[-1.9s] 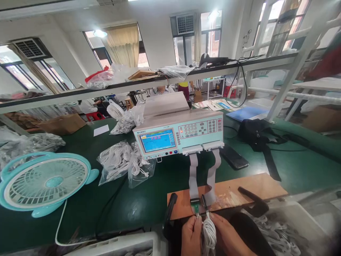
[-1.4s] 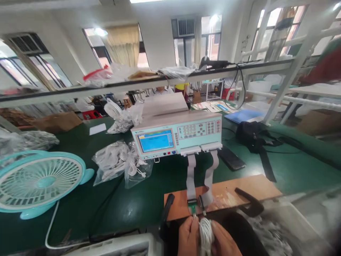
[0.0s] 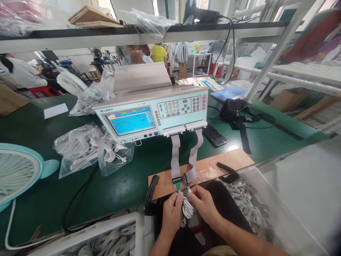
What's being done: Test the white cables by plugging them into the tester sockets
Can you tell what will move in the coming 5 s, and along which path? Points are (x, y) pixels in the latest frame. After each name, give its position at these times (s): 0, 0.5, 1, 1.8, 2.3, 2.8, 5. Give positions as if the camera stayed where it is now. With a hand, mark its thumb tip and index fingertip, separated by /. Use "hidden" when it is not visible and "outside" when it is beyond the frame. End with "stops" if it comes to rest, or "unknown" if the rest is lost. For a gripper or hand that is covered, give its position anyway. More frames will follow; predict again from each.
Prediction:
coiled white cable: (187, 208) (188, 207) (186, 207) (190, 206) (175, 212) (147, 222) hidden
left hand: (182, 194)/(182, 206) (180, 193)/(183, 204) (177, 194)/(181, 205) (182, 196)/(189, 198) unknown
right hand: (188, 192)/(194, 199) (188, 189)/(192, 199) (189, 191)/(189, 199) (188, 193)/(185, 197) unknown

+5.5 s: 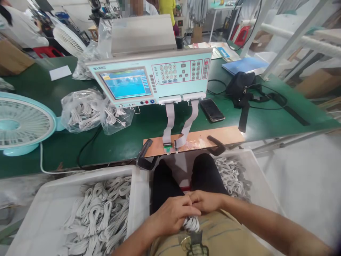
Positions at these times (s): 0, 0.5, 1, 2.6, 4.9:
coiled white cable: (191, 223) (191, 218) (188, 215) (177, 165) hidden
left hand: (188, 215)/(201, 217) (185, 201)/(183, 205) (185, 186)/(184, 193) (171, 157)/(172, 162) (155, 183)/(154, 175)
right hand: (189, 211)/(190, 217) (192, 210)/(189, 205) (187, 203)/(188, 206) (175, 154)/(176, 159) unknown

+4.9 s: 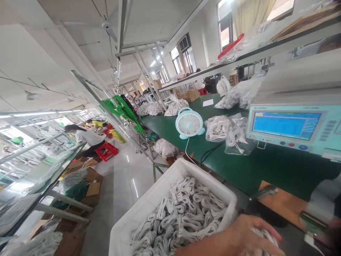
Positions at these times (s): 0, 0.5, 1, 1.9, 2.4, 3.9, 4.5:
coiled white cable: (263, 240) outside outside outside outside outside outside

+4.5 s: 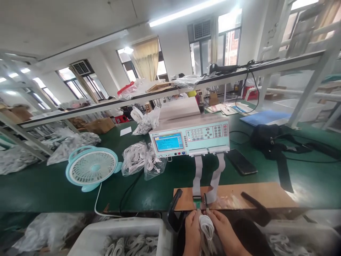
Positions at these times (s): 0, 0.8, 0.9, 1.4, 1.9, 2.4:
coiled white cable: hidden outside outside (234, 252) outside (209, 234)
left hand: (200, 210)/(202, 214) (204, 217)/(209, 230) (213, 218)/(217, 229) outside (219, 251)/(220, 254) (204, 224)/(202, 219)
right hand: (206, 211)/(205, 217) outside outside (232, 239)/(229, 247) (222, 247)/(216, 232) (209, 215)/(211, 226)

